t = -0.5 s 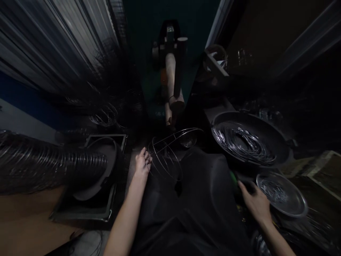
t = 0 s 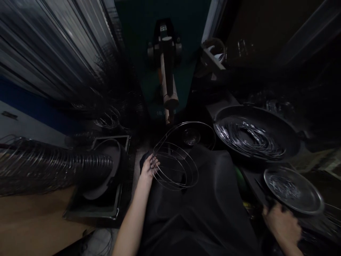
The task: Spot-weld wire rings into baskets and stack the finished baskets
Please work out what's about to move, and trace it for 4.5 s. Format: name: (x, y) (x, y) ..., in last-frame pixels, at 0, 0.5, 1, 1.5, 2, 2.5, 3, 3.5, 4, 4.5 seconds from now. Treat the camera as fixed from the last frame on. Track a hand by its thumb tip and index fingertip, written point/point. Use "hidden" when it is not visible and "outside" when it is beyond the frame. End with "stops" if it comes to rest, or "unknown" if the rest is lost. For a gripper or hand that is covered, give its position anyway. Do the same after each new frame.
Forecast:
wire basket with long loop handle: (178, 158) (175, 150) (168, 148) (164, 145) (160, 141) (159, 141) (159, 141) (153, 137) (157, 140) (158, 137)
long-nose pliers: (266, 197) (266, 203) (263, 208) (230, 159) (211, 138) (210, 136) (214, 137) (249, 169) (259, 191) hidden
left hand: (154, 154)/(150, 161) (150, 145)/(148, 149) (147, 145)/(144, 145) (142, 136)/(140, 139) (137, 133)/(135, 136) (137, 134)/(135, 137) (137, 133)/(135, 136) (135, 136)/(130, 138) (133, 137)/(132, 142) (136, 130)/(135, 136)
right hand: (266, 203)/(273, 202) (263, 201)/(276, 206) (257, 197)/(256, 198) (229, 175)/(229, 162) (223, 149)/(218, 143) (221, 149)/(217, 142) (227, 150)/(221, 142) (247, 174)/(250, 168) (255, 184)/(256, 179) (185, 129)/(184, 125)

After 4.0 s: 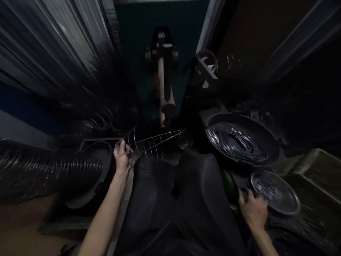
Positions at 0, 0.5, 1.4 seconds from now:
wire basket with long loop handle: (151, 143) (152, 140) (152, 134)
left hand: (126, 139)/(124, 144) (129, 132)/(128, 138) (131, 123)/(130, 126)
right hand: (242, 186)/(243, 181) (179, 132)/(178, 128) (176, 122)/(177, 119)

